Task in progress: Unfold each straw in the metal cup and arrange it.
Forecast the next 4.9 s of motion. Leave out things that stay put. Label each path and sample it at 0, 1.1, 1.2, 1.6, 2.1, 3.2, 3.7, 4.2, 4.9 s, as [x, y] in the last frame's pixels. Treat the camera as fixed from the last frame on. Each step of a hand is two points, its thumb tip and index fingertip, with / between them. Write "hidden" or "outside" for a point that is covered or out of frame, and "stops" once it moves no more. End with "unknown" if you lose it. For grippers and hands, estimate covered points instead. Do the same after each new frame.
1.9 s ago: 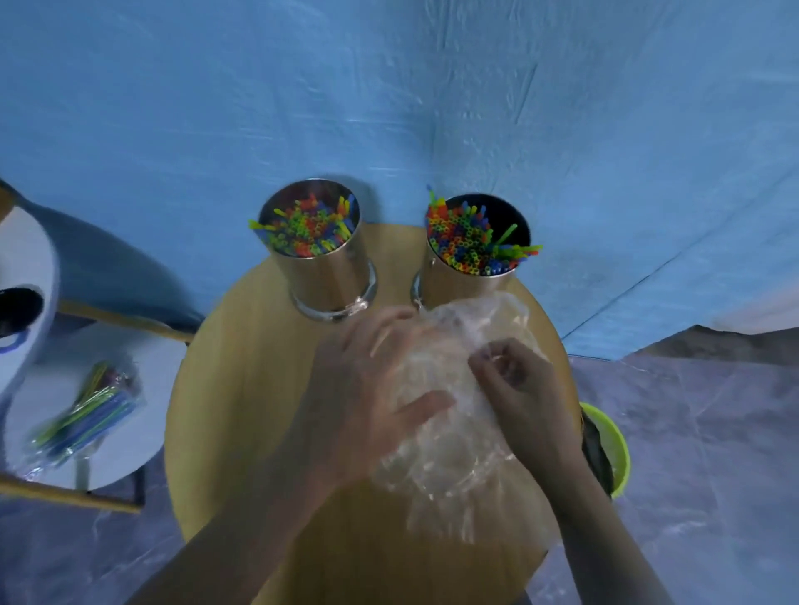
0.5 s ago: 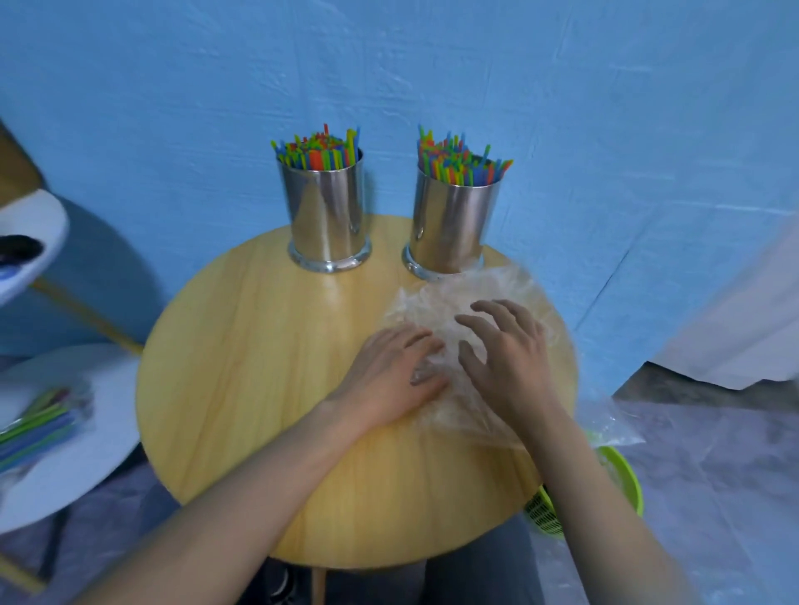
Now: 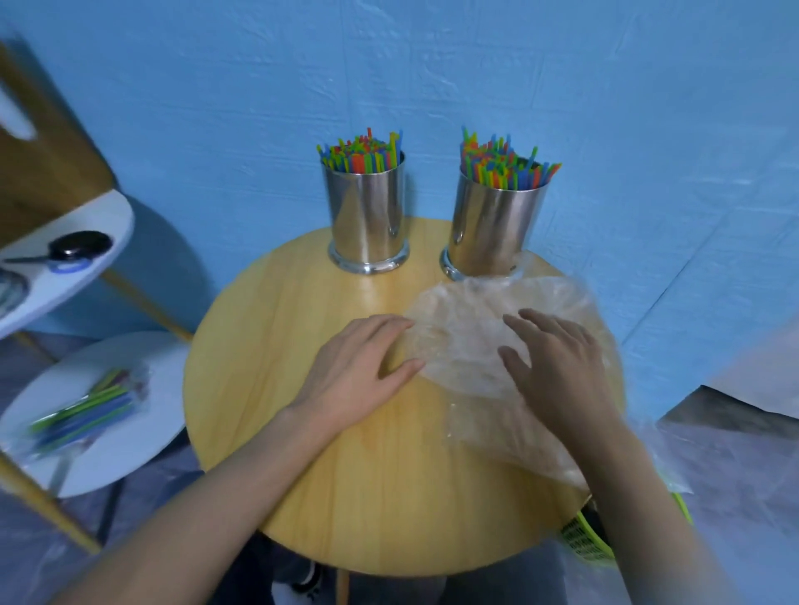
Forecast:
clear plastic bag: [512, 368] [470, 404] stops
metal cup of colorful straws: [366, 215] [366, 210] [367, 211] [350, 244] [323, 287] [348, 353] [337, 383] [343, 391] [343, 391]
red straw: hidden hidden hidden hidden hidden hidden hidden [354, 284] [337, 286]
left hand: [420, 357]/[408, 318] [350, 228]/[320, 186] [358, 218]/[326, 183] [356, 250]/[306, 207] [326, 301]/[280, 250] [322, 372]/[305, 283] [327, 376]/[336, 287] [344, 357]/[356, 304] [303, 284]/[327, 267]
right hand: [503, 350]/[509, 320] [380, 226]/[408, 198] [379, 223]/[400, 198] [369, 269]/[389, 215] [388, 291]/[386, 249] [364, 375]/[388, 287] [363, 372]/[365, 327] [369, 354]/[369, 310] [413, 283]/[388, 295]

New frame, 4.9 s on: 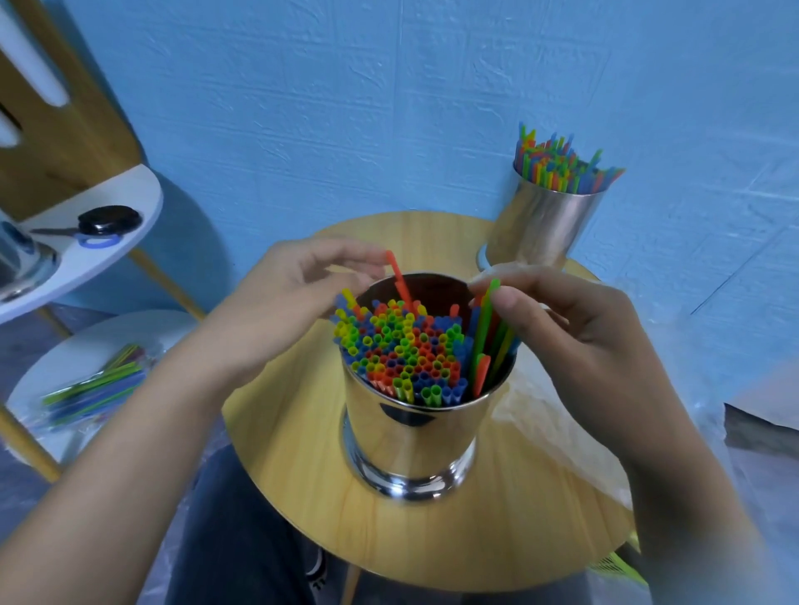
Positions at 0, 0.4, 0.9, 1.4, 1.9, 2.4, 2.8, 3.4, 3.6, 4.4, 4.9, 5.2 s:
red straw: [401, 284] [406, 281] [412, 256] [416, 267] [511, 248] [497, 287] hidden hidden hidden hidden hidden hidden
red straw: hidden hidden hidden hidden hidden hidden hidden [457, 300] [458, 301] [450, 292] [383, 228] [452, 243]
left hand: [366, 280]/[393, 264] [416, 275]/[423, 267] [361, 201]/[362, 173] [342, 215]/[339, 202] [383, 248]/[386, 254] [408, 303]/[425, 293] [437, 316]/[454, 299] [463, 308]/[462, 299] [467, 310]/[458, 297] [457, 277]/[456, 269] [331, 156]/[334, 135] [338, 194]/[337, 190]
right hand: [501, 290]/[471, 301] [500, 271]/[467, 299] [481, 288]/[467, 272] [483, 295]/[470, 279] [550, 250]/[530, 239] [501, 272]/[517, 226] [484, 286]/[460, 266] [471, 300]/[469, 297] [470, 302]/[469, 296] [473, 298]/[479, 288] [489, 286]/[479, 272] [491, 284]/[488, 251]

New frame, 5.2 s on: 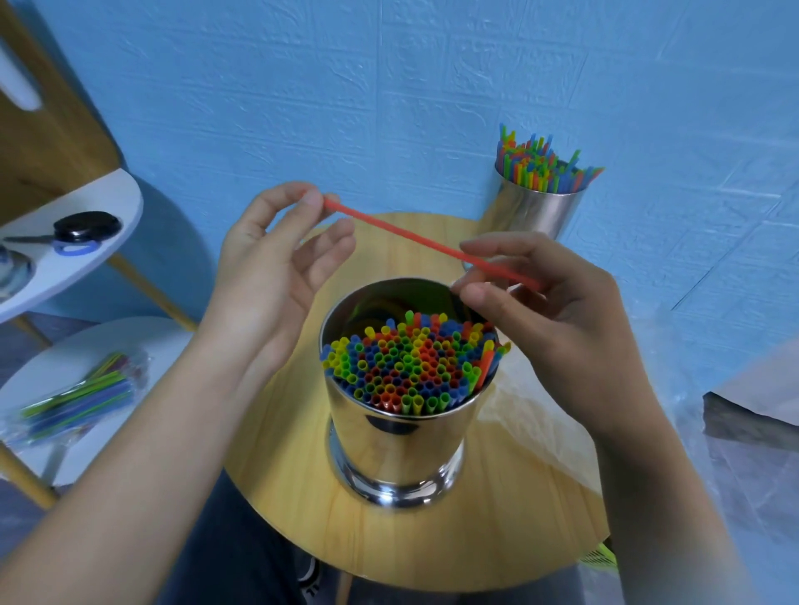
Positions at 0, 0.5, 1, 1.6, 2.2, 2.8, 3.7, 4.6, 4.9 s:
red straw: [431, 244] [536, 262] [483, 278] hidden hidden hidden hidden hidden hidden
yellow straw: hidden hidden hidden [402, 284] [425, 254] [465, 302] hidden hidden hidden
left hand: [316, 198]/[316, 193] [405, 309]/[418, 304] [430, 323]/[434, 320] [404, 238]/[415, 213] [308, 205]/[305, 203] [372, 306]/[407, 297] [408, 328]/[417, 326] [268, 169]/[287, 170] [257, 193]/[260, 187]
right hand: [469, 285]/[465, 252] [575, 220]/[539, 255] [474, 275]/[472, 250] [479, 272]/[453, 276] [474, 286]/[467, 264] [489, 262]/[476, 282] [478, 294]/[460, 320] [464, 309]/[445, 290] [478, 311]/[446, 293]

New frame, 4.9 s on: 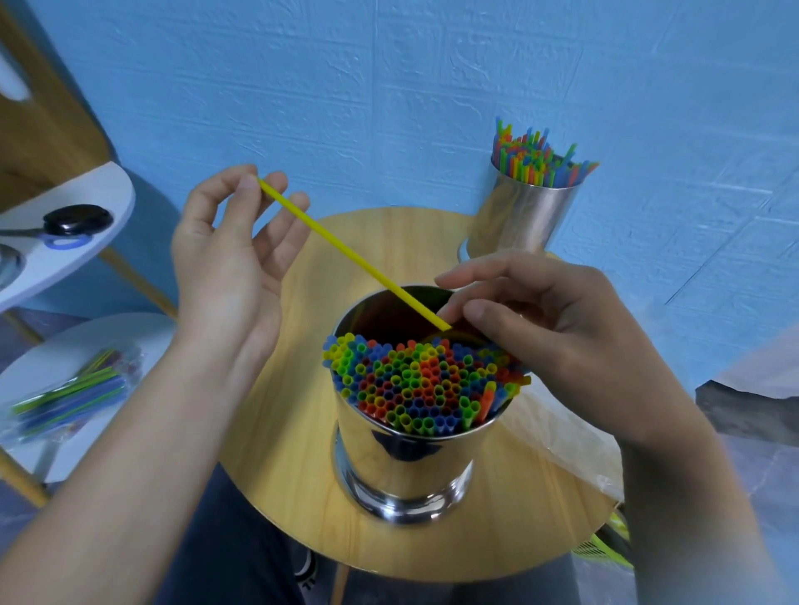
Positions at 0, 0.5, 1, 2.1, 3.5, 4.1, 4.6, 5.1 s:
yellow straw: [353, 256] [358, 223] [415, 326] hidden hidden hidden hidden hidden
red straw: hidden hidden hidden [455, 325] [560, 257] [449, 315] hidden hidden
red straw: hidden hidden hidden hidden hidden [506, 319] [481, 341] [447, 332]
left hand: [252, 184]/[255, 177] [292, 164]/[269, 138] [411, 292]/[420, 294] [467, 317]/[468, 309] [384, 265]/[416, 274] [382, 280]/[415, 302] [391, 291]/[417, 317] [472, 319]/[481, 310]
right hand: [475, 302]/[443, 283] [451, 313]/[437, 297] [456, 339]/[420, 338] [461, 277]/[467, 267] [614, 202]/[580, 238] [514, 257]/[472, 267] [517, 296]/[496, 321] [458, 283]/[477, 294]

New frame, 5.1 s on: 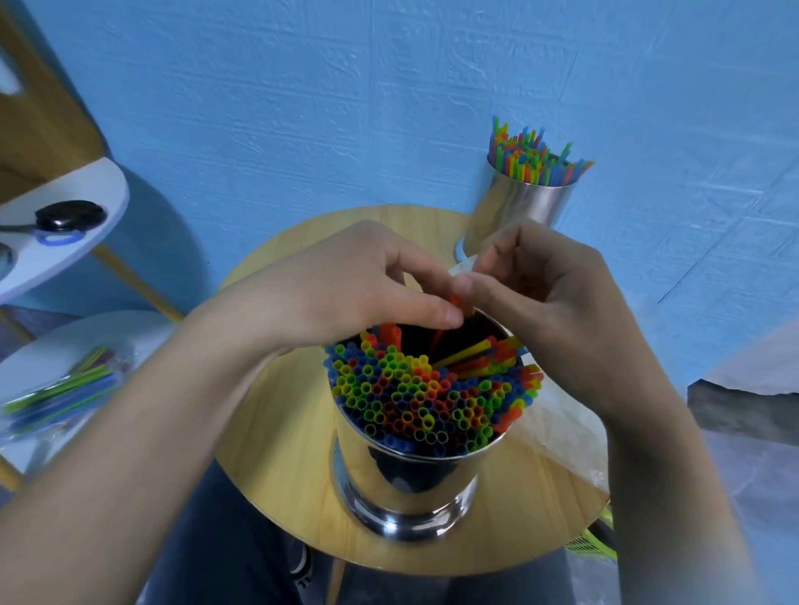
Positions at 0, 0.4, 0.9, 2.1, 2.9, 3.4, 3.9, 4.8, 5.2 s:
red straw: [444, 327] [418, 239] [525, 264] [451, 303] hidden hidden hidden hidden hidden
yellow straw: hidden hidden hidden [460, 323] [450, 315] [441, 279] [440, 229] [461, 320] [461, 320]
left hand: [468, 314]/[478, 305] [351, 150]/[366, 158] [404, 259]/[401, 276] [467, 305]/[475, 258] [478, 304]/[474, 292] [466, 235]/[472, 228] [354, 168]/[359, 173] [431, 292]/[451, 288] [448, 311]/[465, 288]
right hand: [455, 279]/[474, 290] [478, 289]/[470, 276] [521, 272]/[512, 258] [508, 298]/[490, 310] [490, 283]/[480, 290] [495, 279]/[486, 290] [489, 291]/[484, 277] [506, 266]/[509, 251] [513, 301]/[505, 316]

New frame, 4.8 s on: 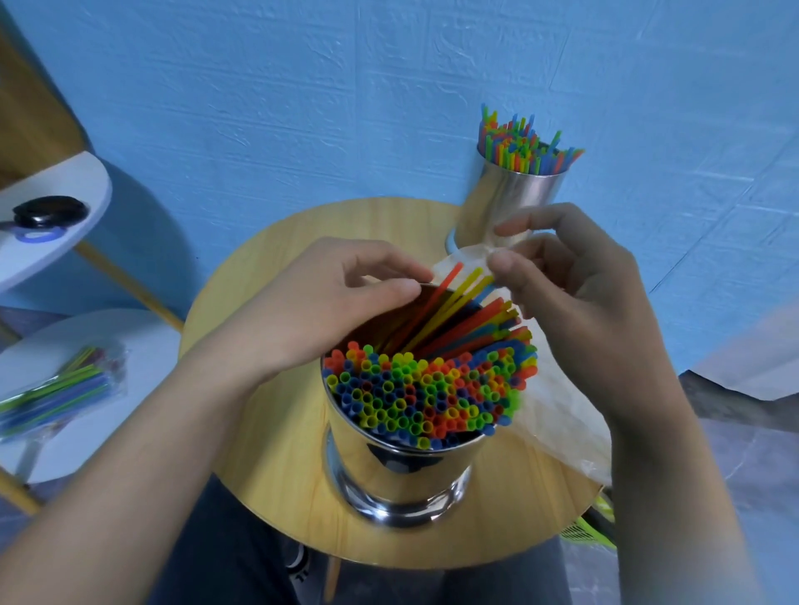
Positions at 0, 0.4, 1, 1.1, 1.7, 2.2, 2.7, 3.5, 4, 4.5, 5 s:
blue straw: hidden hidden [442, 281] [425, 245] [443, 232] [488, 284] [454, 291] hidden hidden hidden hidden
yellow straw: hidden hidden hidden hidden hidden hidden hidden hidden [451, 316] [445, 242] [464, 237]
left hand: [417, 284]/[437, 280] [434, 303]/[452, 279] [464, 258]/[468, 256] [420, 205]/[433, 203] [344, 178]/[345, 174] [427, 281]/[442, 268] [453, 317]/[466, 270] [451, 319]/[460, 293] [471, 294]/[480, 277] [434, 205]/[443, 195] [363, 195]/[366, 198]
right hand: [493, 256]/[496, 241] [500, 292]/[493, 308] [483, 264]/[480, 254] [479, 271]/[477, 262] [499, 274]/[493, 254] [506, 249]/[509, 248] [518, 296]/[499, 309] [487, 290]/[467, 296] [483, 277]/[476, 280] [488, 272]/[481, 277] [513, 267]/[510, 252]

